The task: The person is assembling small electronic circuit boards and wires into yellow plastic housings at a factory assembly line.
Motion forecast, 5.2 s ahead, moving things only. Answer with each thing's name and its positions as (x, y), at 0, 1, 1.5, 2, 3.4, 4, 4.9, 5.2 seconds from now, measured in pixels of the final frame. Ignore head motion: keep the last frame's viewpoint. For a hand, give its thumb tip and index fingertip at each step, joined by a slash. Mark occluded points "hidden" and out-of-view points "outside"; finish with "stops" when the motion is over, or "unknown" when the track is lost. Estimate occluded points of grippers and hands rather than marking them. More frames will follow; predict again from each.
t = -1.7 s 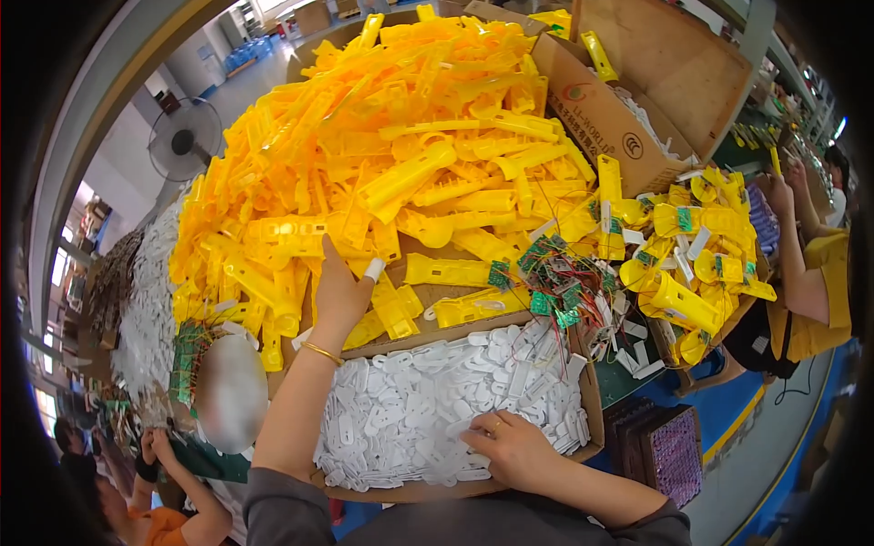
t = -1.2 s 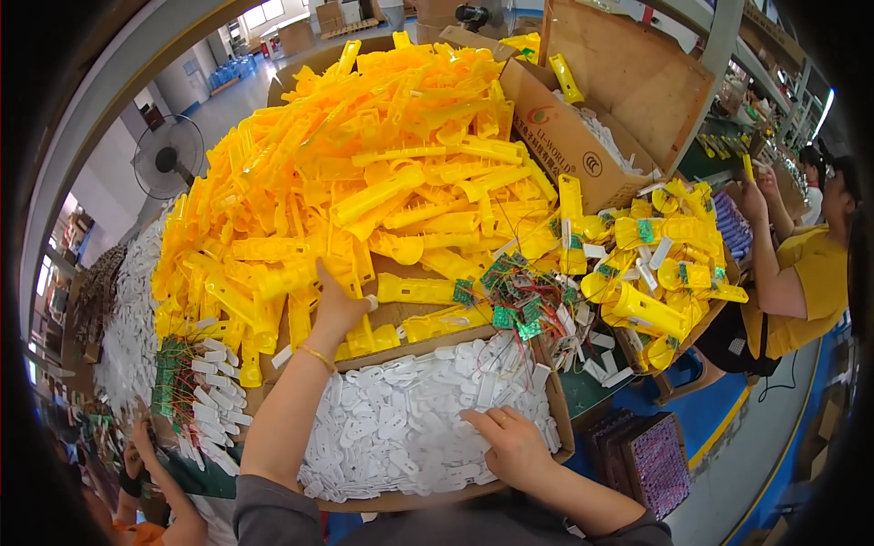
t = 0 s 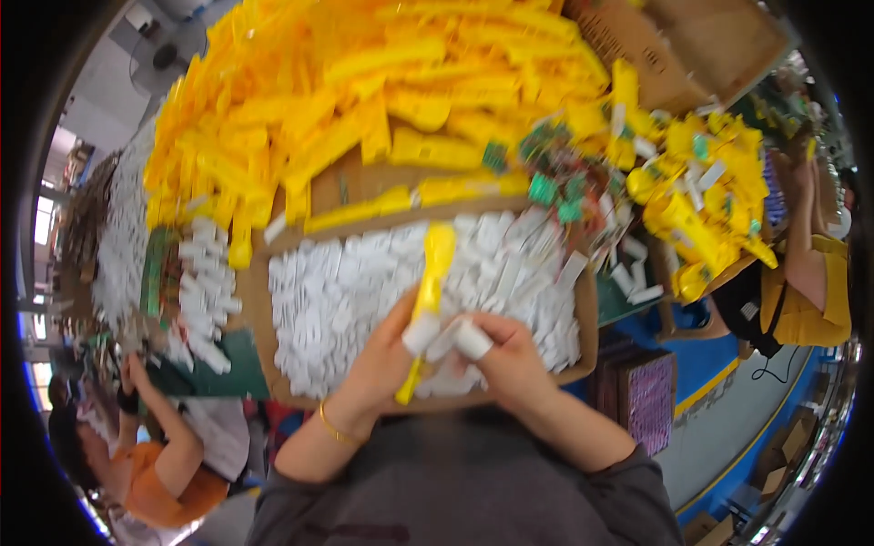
yellow plastic housing: (427, 303) (404, 272) (418, 288) (443, 304) (370, 296) (410, 311) (311, 306) (347, 304)
small white plastic cover: (442, 343) (504, 320) (458, 354) (457, 345) (383, 316) (422, 351) (359, 354) (358, 323)
green circuit board with wires: hidden hidden hidden hidden (479, 233) (469, 271) (451, 334) (421, 351)
left hand: (429, 317)/(432, 291) (371, 296)/(387, 255) (403, 288)/(433, 304) (429, 306)/(459, 314) (395, 318)/(409, 295) (449, 362)/(432, 318) (414, 353)/(375, 320) (388, 331)/(376, 317)
right hand: (455, 338)/(437, 333) (504, 329)/(501, 309) (474, 349)/(467, 348) (465, 339)/(464, 338) (522, 242)/(508, 235) (455, 378)/(437, 369) (451, 350)/(430, 296) (443, 364)/(410, 316)

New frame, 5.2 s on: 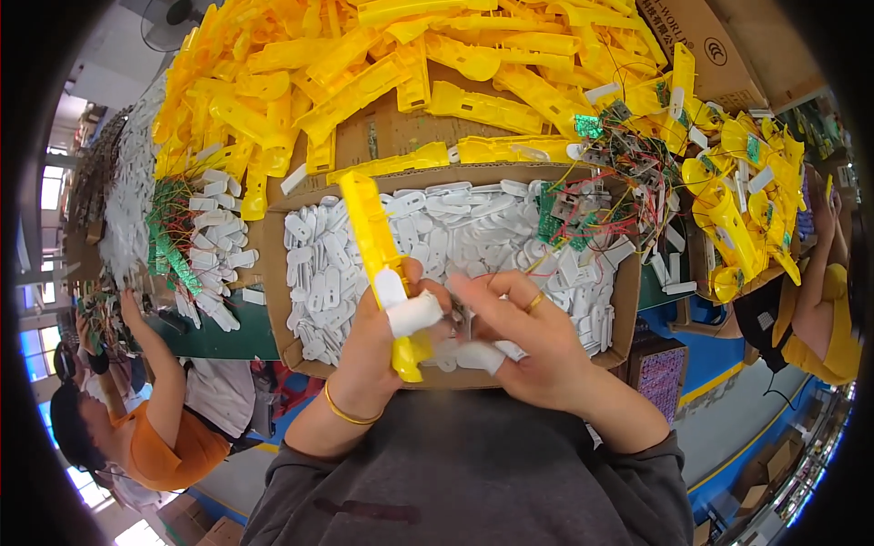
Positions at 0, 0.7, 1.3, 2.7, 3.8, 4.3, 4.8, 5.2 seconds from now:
yellow plastic housing: (378, 266) (317, 307) (375, 272) (491, 252) (524, 227) (523, 215) (320, 117) (507, 129)
small white plastic cover: (389, 289) (380, 366) (418, 307) (461, 290) (478, 276) (478, 261) (303, 220) (477, 185)
green circuit board with wires: (460, 328) (432, 344) (473, 297) (473, 307) (494, 285) (426, 251) (342, 211) (481, 238)
left hand: (425, 303)/(411, 283) (430, 360)/(391, 303) (456, 308)/(415, 270) (467, 309)/(467, 252) (484, 293)/(487, 242) (482, 281)/(489, 228) (328, 223)/(294, 157) (467, 204)/(465, 149)
right hand: (480, 343)/(454, 288) (469, 355)/(434, 311) (494, 316)/(488, 264) (489, 328)/(489, 299) (504, 293)/(492, 257) (490, 272)/(482, 245) (588, 213)/(583, 150) (578, 275)/(558, 203)

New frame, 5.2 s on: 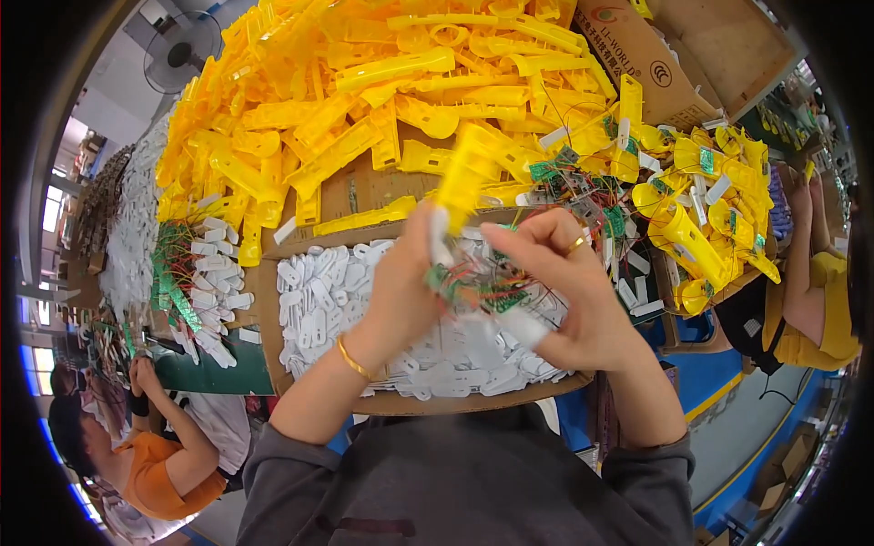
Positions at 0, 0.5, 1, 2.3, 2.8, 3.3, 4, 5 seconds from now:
yellow plastic housing: (462, 184) (378, 225) (433, 237) (435, 236) (503, 270) (509, 322) hidden hidden
yellow plastic housing: (337, 154) (337, 154) (337, 154) (337, 154) (337, 154) (337, 154) (339, 154) (381, 319)
small white plastic cover: (438, 235) (344, 271) (400, 284) (401, 297) (469, 319) (462, 357) hidden hidden
green circuit board with wires: (444, 280) (374, 285) (418, 306) (423, 300) (450, 339) (475, 373) hidden hidden
left hand: (430, 251)/(426, 204) (317, 252)/(382, 230) (407, 301)/(421, 250) (438, 305)/(427, 262) (463, 335)/(468, 293) (492, 385)/(489, 334) (334, 182)/(319, 155) (378, 321)/(419, 322)
right hand: (523, 304)/(494, 244) (505, 339)/(462, 260) (431, 307)/(417, 269) (593, 280)/(598, 264) (553, 270)/(545, 227) (543, 297)/(522, 266) (565, 322)/(553, 292) (413, 353)/(416, 354)

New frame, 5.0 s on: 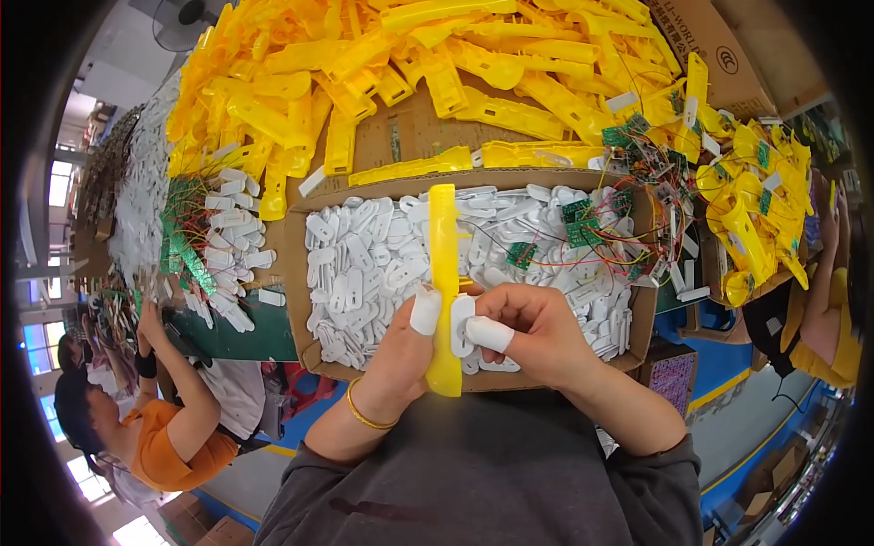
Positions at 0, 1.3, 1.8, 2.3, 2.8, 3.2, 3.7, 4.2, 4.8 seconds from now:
yellow plastic housing: (444, 287) (362, 317) (456, 275) (510, 267) (536, 264) (547, 266) (613, 259) (610, 246) (520, 180)
small white plastic cover: (463, 326) (425, 353) (472, 323) (476, 308) (488, 310) (506, 304) (530, 296) (537, 301) (457, 244)
green circuit board with wires: (520, 255) (488, 327) (530, 306) (533, 327) (522, 317) (523, 312) (560, 317) (532, 288) (493, 249)
left hand: (432, 287)/(477, 288) (469, 333)/(434, 306) (518, 325)/(482, 277) (468, 259)/(512, 263) (475, 273)/(520, 268) (508, 287)/(525, 264) (548, 325)/(557, 247) (545, 320)/(554, 250) (446, 193)/(492, 178)
right hand: (473, 326)/(475, 327) (501, 345)/(494, 296) (559, 329)/(541, 266) (544, 338)/(555, 307) (540, 331)/(544, 307) (552, 323)/(539, 303) (574, 332)/(581, 265) (546, 313)/(537, 291) (577, 317)/(570, 255)

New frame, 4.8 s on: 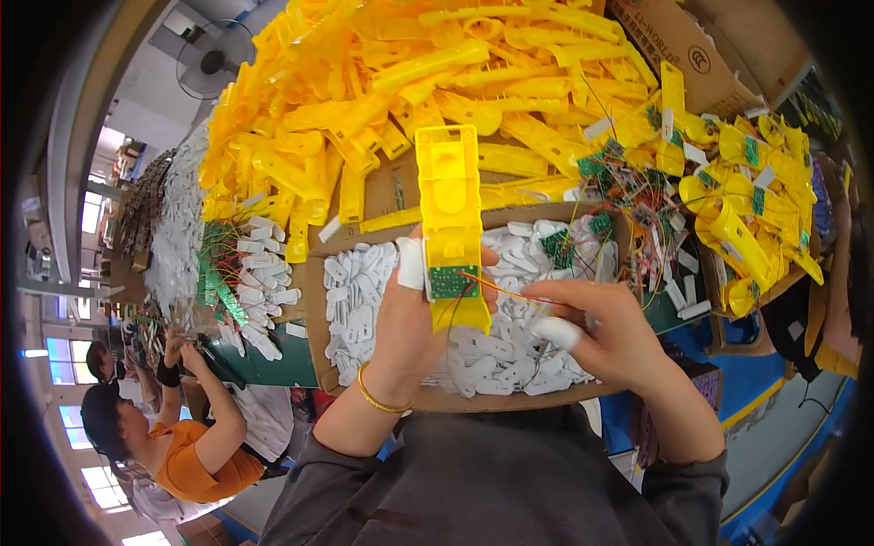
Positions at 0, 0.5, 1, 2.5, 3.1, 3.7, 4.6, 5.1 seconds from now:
yellow plastic housing: (451, 225) (232, 225) (777, 142) hidden hidden hidden hidden hidden
yellow plastic housing: (429, 134) (429, 134) (429, 134) (459, 320) (369, 326) (374, 310) (406, 301) (451, 295)
small white plastic cover: (426, 280) (631, 221) (761, 183) hidden hidden hidden hidden hidden
small white plastic cover: hidden hidden hidden (460, 360) (422, 391) (412, 368) (414, 331) (437, 343)
green circuit board with wires: (452, 283) (271, 268) hidden hidden hidden hidden hidden hidden
green circuit board with wires: hidden hidden hidden hidden (509, 314) (467, 352) (486, 343) (458, 346)
left hand: (411, 239)/(456, 221) (227, 268)/(261, 220) (461, 252)/(475, 215) (475, 344)/(482, 304) (472, 385)/(423, 308) (452, 367)/(414, 302) (444, 335)/(447, 293) (425, 312)/(464, 302)
right hand: (544, 338)/(532, 282) (575, 290)/(572, 223) (753, 174)/(755, 159) (470, 364)/(474, 358) (515, 337)/(509, 285) (489, 346)/(475, 307) (497, 354)/(488, 323) (475, 359)/(456, 332)

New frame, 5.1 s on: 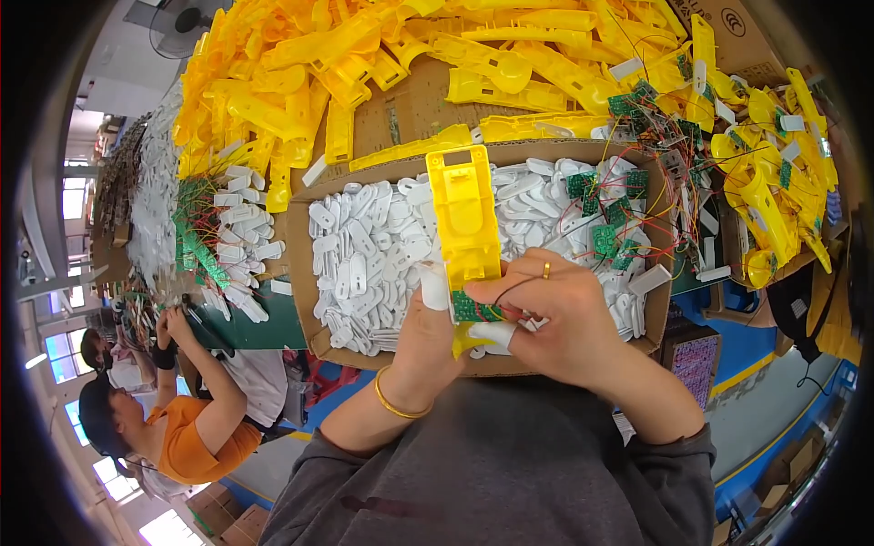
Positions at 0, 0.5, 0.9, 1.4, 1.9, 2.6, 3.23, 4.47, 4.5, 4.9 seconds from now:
yellow plastic housing: (467, 243) (517, 230) (545, 218) (812, 124) hidden hidden hidden hidden hidden hidden
yellow plastic housing: (488, 64) (488, 64) (488, 64) (488, 64) (425, 73) (433, 242) (477, 302) (361, 264) (369, 262) (451, 240)
small white plastic cover: (449, 300) (479, 283) (505, 271) hidden hidden hidden hidden hidden hidden hidden
small white plastic cover: hidden hidden hidden hidden hidden (507, 293) (483, 368) (408, 306) (413, 301) (444, 295)
green circuit board with wires: (477, 306) (509, 305) (707, 196) (803, 123) hidden hidden hidden hidden hidden hidden
green circuit board with wires: hidden hidden hidden hidden hidden hidden hidden (488, 278) (487, 280) (481, 302)
left hand: (436, 264)/(480, 251) (498, 303)/(508, 244) (516, 293)/(509, 234) (464, 144)/(465, 108) (440, 65)/(436, 68) (406, 314)/(461, 272) (510, 393)/(505, 302) (459, 304)/(420, 275) (461, 300)/(423, 271) (417, 250)/(491, 253)
right hand: (496, 320)/(476, 289) (551, 281)/(561, 213) (519, 286)/(510, 259) (816, 149)/(807, 132) (549, 274)/(541, 258) (516, 286)/(516, 280) (516, 338)/(514, 329) (514, 296)/(489, 257) (516, 293)/(490, 254) (506, 318)/(495, 281)

